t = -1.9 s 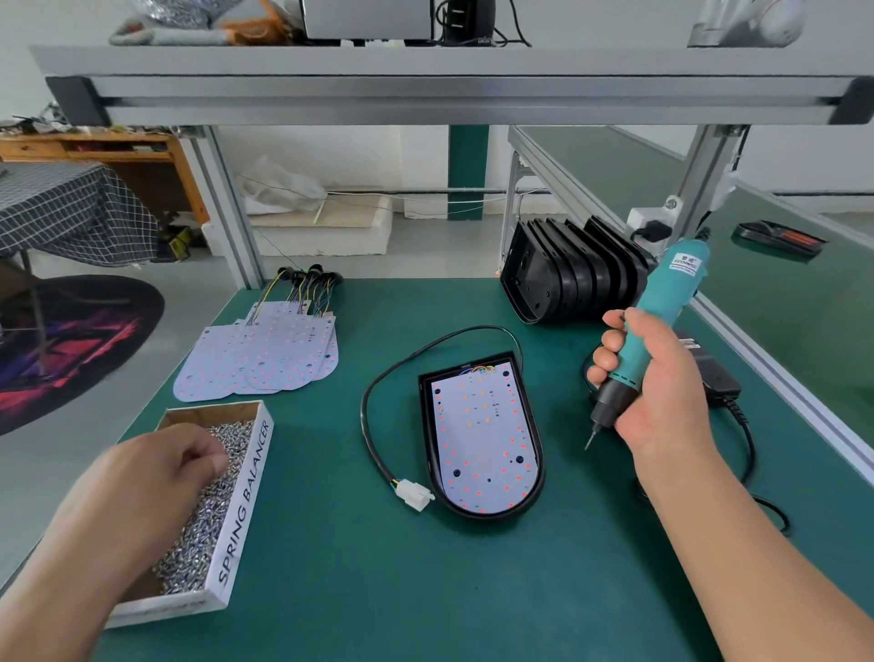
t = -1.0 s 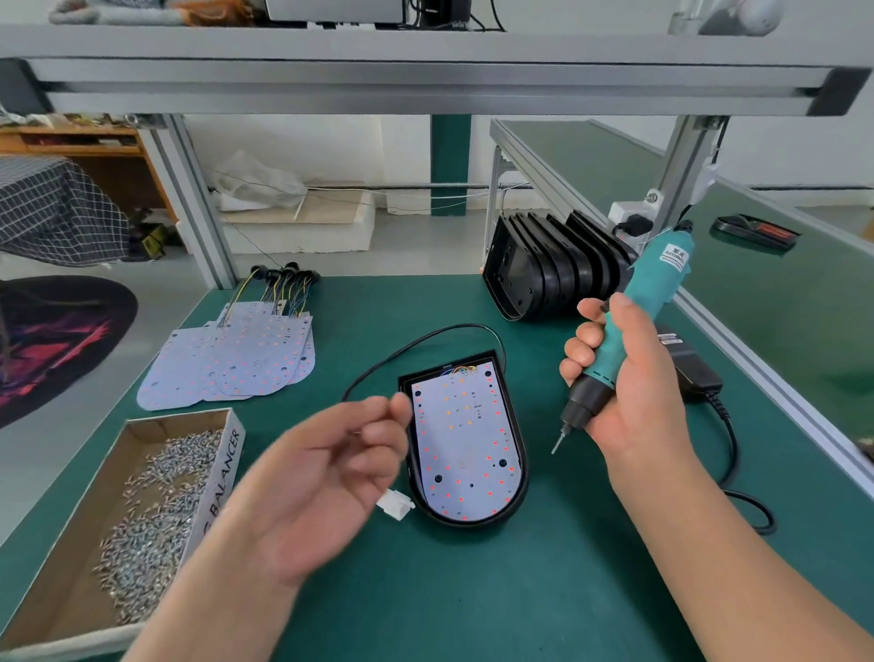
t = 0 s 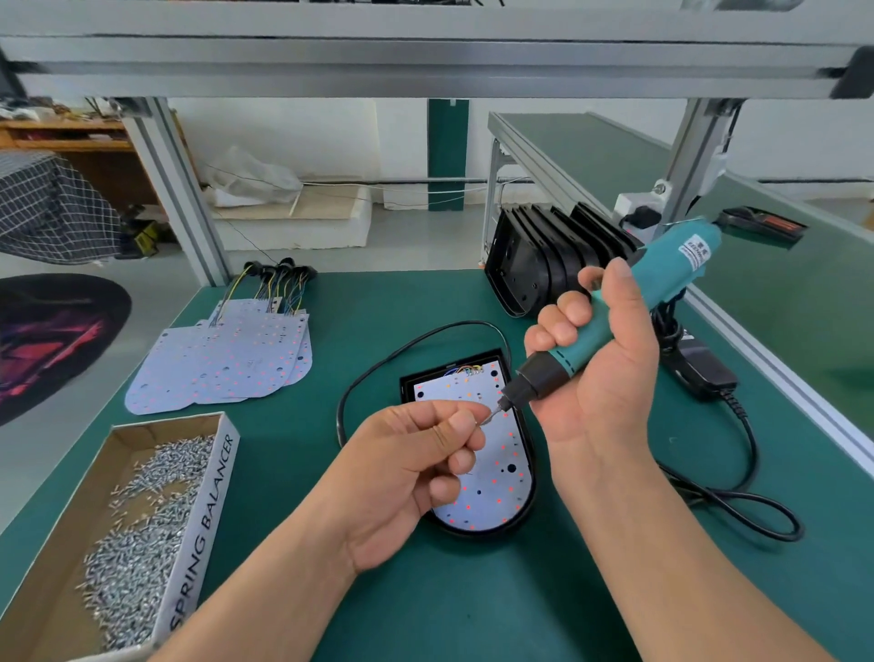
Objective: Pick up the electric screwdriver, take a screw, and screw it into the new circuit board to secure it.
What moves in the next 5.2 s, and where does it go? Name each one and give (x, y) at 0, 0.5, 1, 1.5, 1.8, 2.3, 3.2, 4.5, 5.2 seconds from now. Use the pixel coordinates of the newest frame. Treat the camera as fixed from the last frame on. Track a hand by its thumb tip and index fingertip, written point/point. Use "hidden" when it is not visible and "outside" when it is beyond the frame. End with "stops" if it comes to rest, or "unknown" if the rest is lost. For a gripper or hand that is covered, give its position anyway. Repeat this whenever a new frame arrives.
teal electric screwdriver: (612, 311) (615, 310) (604, 325) (600, 333) (596, 339) (596, 339) (589, 337) (535, 334) (528, 342)
small silver screw: (482, 422) (482, 423) (487, 425) (484, 432) (477, 440) (487, 450) (487, 466) (473, 486) (474, 486)
left hand: (476, 427)/(492, 427) (480, 432)/(497, 434) (474, 434)/(490, 425) (480, 433)/(488, 404) (468, 410)/(490, 412) (417, 412)/(389, 442) (443, 417)/(422, 450) (434, 423)/(400, 447) (433, 424)/(386, 435)
right hand: (607, 266)/(584, 284) (602, 267)/(581, 284) (592, 277)/(570, 298) (588, 289)/(567, 308) (594, 292)/(568, 310) (572, 300)/(560, 316) (553, 310)/(552, 327) (452, 387)/(453, 366) (447, 399)/(454, 391)

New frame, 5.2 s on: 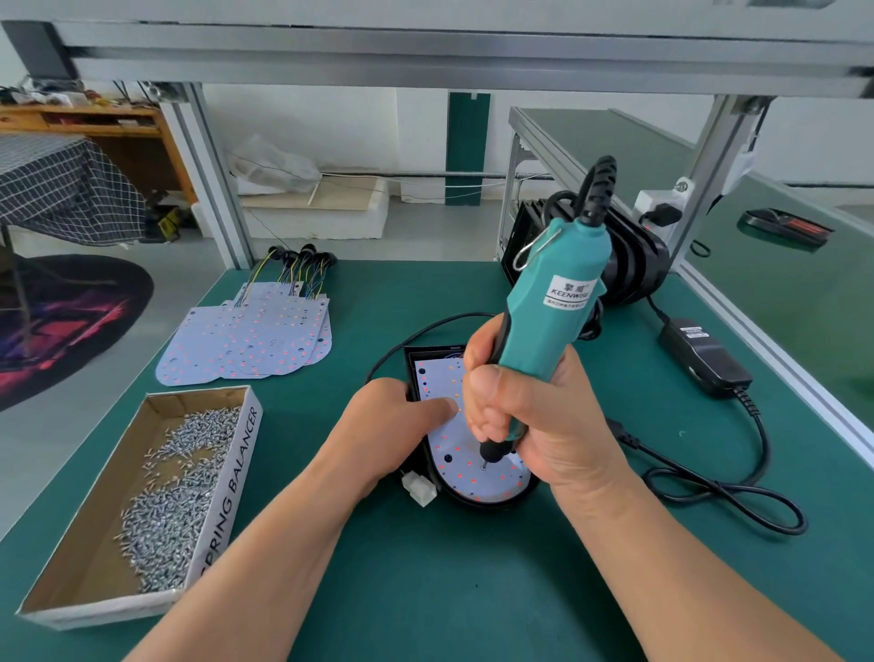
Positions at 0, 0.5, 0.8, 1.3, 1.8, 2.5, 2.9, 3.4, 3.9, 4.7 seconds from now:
teal electric screwdriver: (546, 325) (662, 304) (668, 309) (661, 315) (658, 317) (657, 315) (655, 315) (633, 319) (628, 333) (673, 322)
small silver screw: hidden hidden hidden hidden (504, 406) (503, 409) (501, 409) (498, 413) (501, 409) (524, 390)
left hand: (447, 407)/(403, 414) (474, 386)/(408, 426) (397, 378)/(414, 366) (467, 399)/(486, 399) (495, 401)/(499, 420) (499, 429)/(514, 416) (497, 430)/(510, 414) (491, 424)/(495, 403) (491, 418)/(496, 405) (443, 384)/(383, 414)
right hand: (466, 377)/(473, 368) (620, 282)/(611, 276) (638, 281)/(631, 280) (635, 282)/(627, 283) (633, 283)/(622, 284) (632, 281)/(621, 283) (628, 284)/(618, 283) (603, 286)/(594, 289) (618, 290)/(601, 300) (661, 285)/(642, 292)

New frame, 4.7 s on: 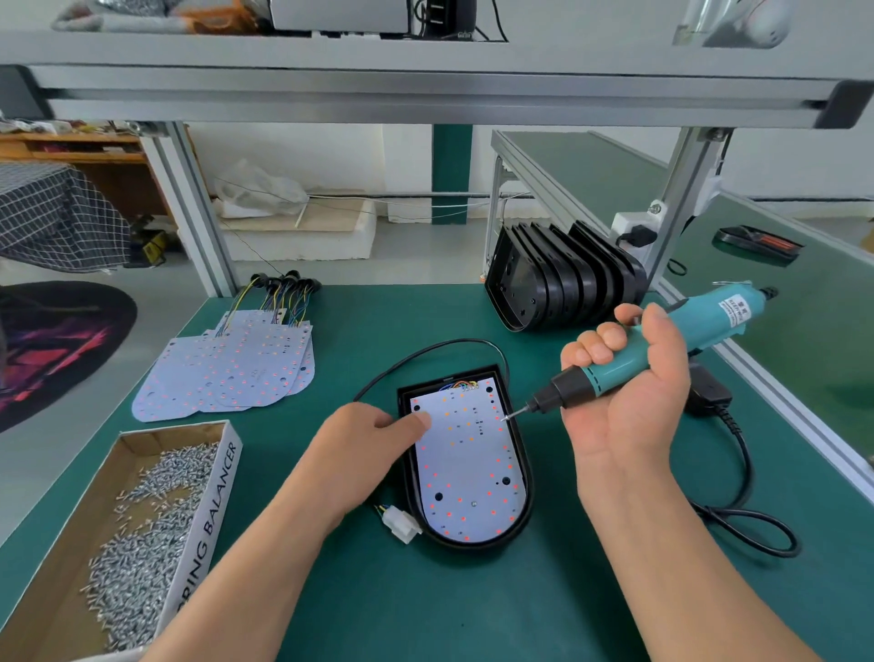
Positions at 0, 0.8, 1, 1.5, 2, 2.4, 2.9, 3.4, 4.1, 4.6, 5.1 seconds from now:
teal electric screwdriver: (649, 347) (668, 344) (663, 341) (642, 339) (596, 320) (579, 315) (570, 313) (638, 309) (635, 337) (632, 337) (625, 338)
black casing with LED board and cable: (466, 457) (481, 474) (483, 486) (484, 488) (483, 487) (482, 488) (482, 487) (483, 488) (470, 483) stops
left hand: (425, 413)/(366, 445) (445, 427)/(401, 452) (444, 438)/(414, 447) (444, 437)/(427, 438) (441, 439)/(421, 449) (439, 443)/(414, 447) (440, 442)/(414, 443) (452, 430)/(396, 440) (411, 395)/(424, 404) (474, 441)/(483, 434) (469, 435)/(479, 434)
right hand: (635, 311)/(618, 318) (648, 311)/(637, 319) (628, 311)/(623, 318) (602, 315)/(599, 323) (527, 329)/(527, 318) (510, 331)/(514, 326) (504, 328)/(514, 336) (579, 302)/(571, 289) (616, 300)/(602, 301) (618, 298)/(599, 304) (605, 302)/(590, 306)

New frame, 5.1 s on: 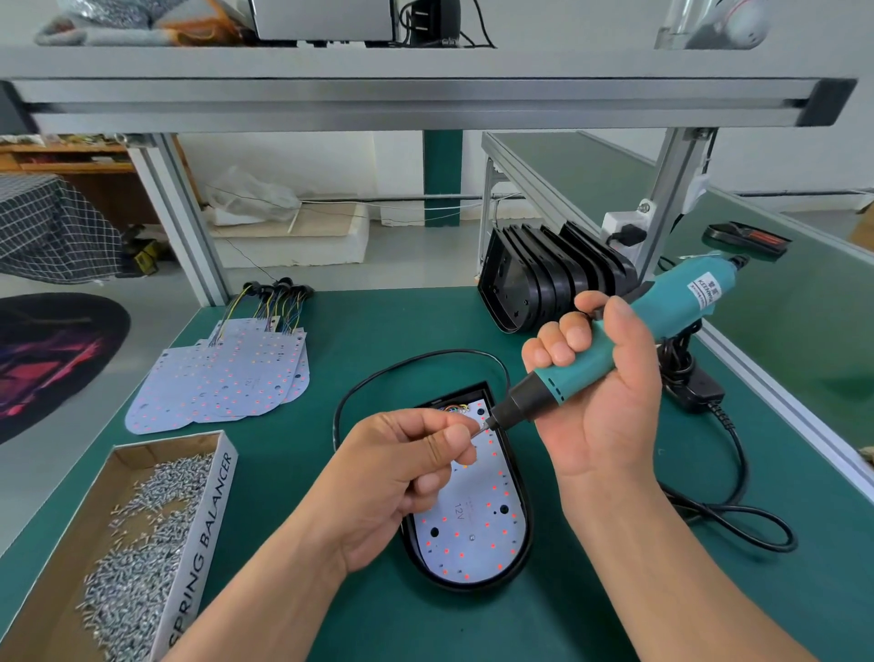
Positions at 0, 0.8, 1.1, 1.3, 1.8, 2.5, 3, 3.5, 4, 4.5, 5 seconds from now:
teal electric screwdriver: (615, 338) (607, 343) (611, 342) (609, 341) (588, 353) (596, 353) (609, 340) (581, 343) (566, 342) (541, 338) (534, 338)
black casing with LED board and cable: (466, 487) (466, 487) (466, 487) (466, 487) (466, 487) (477, 492) (485, 507) (496, 517) stops
small silver screw: (475, 433) (475, 430) (467, 436) (469, 437) (467, 434) (462, 434) (468, 418) (449, 444) (446, 450) stops
left hand: (464, 440)/(473, 437) (464, 446)/(468, 442) (455, 444)/(469, 436) (463, 450)/(471, 439) (447, 436)/(460, 422) (416, 443)/(394, 470) (447, 471)/(446, 476) (451, 482)/(441, 485) (450, 482)/(433, 484) (450, 478)/(431, 486) (450, 477)/(424, 485)
right hand: (594, 303)/(580, 308) (584, 307)/(572, 311) (586, 308)/(574, 312) (586, 307)/(573, 313) (574, 311)/(560, 323) (580, 313)/(567, 323) (576, 300)/(577, 312) (535, 314)/(541, 327) (504, 329)/(514, 340) (464, 342)/(471, 333) (455, 354)/(472, 347)

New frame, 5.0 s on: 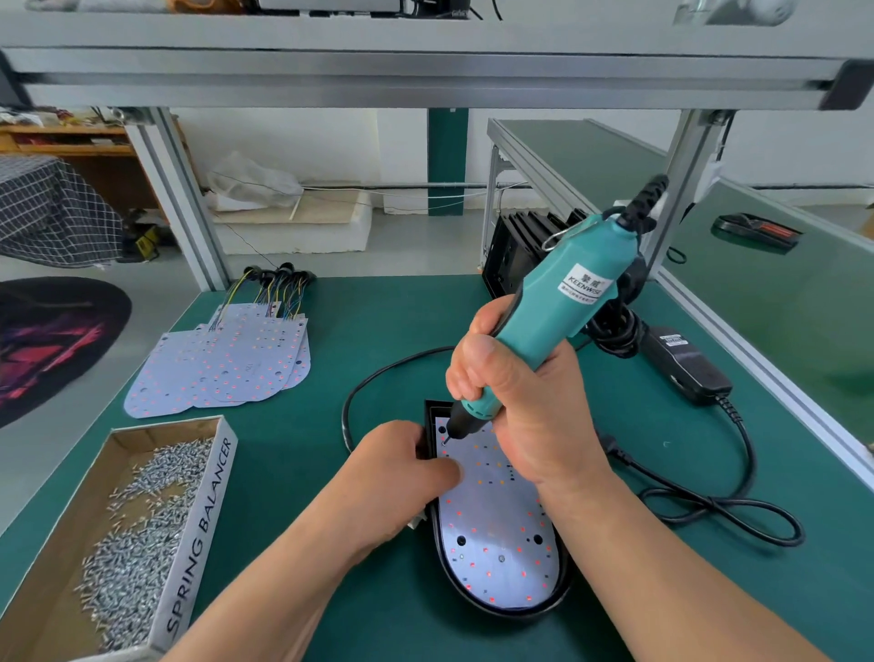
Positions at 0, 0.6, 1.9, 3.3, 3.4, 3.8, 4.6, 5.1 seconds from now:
teal electric screwdriver: (546, 322) (554, 316) (574, 387) (598, 407) stops
black casing with LED board and cable: (498, 506) (498, 505) (452, 470) (434, 448) (441, 442) (452, 390) (360, 341) (457, 392)
left hand: (453, 466)/(425, 473) (451, 466)/(423, 477) (398, 415)/(379, 439) (347, 368)/(342, 365) (326, 374)/(312, 356) (372, 351)/(395, 411) (369, 386)/(358, 401) (415, 404)/(404, 417)
right hand: (461, 340)/(479, 333) (501, 319)/(480, 308) (548, 396)/(578, 390) (489, 371)/(468, 331) (496, 364)/(473, 321) (522, 345)/(516, 301) (436, 391)/(445, 445) (481, 353)/(463, 356)

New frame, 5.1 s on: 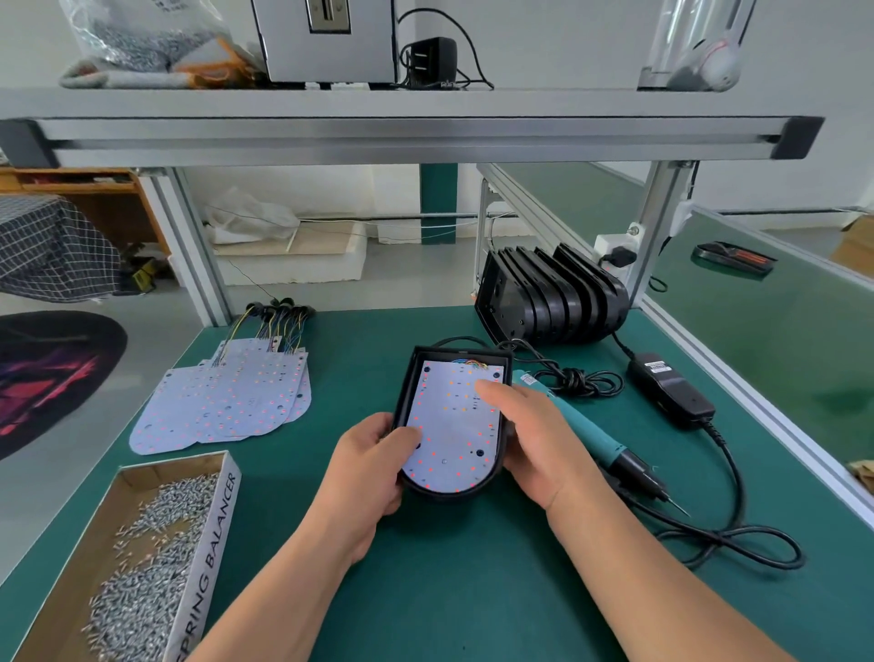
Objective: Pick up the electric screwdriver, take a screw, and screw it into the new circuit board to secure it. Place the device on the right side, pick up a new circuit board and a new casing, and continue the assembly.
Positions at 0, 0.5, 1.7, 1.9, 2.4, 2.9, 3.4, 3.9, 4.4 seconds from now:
black casing with LED board and cable: (453, 422) (474, 415) outside outside outside hidden hidden hidden hidden
left hand: (414, 435)/(403, 448) (436, 441)/(442, 438) (394, 456)/(421, 432) (402, 455)/(423, 434) unknown
right hand: (475, 385)/(458, 387) (498, 390)/(478, 371) outside outside unknown

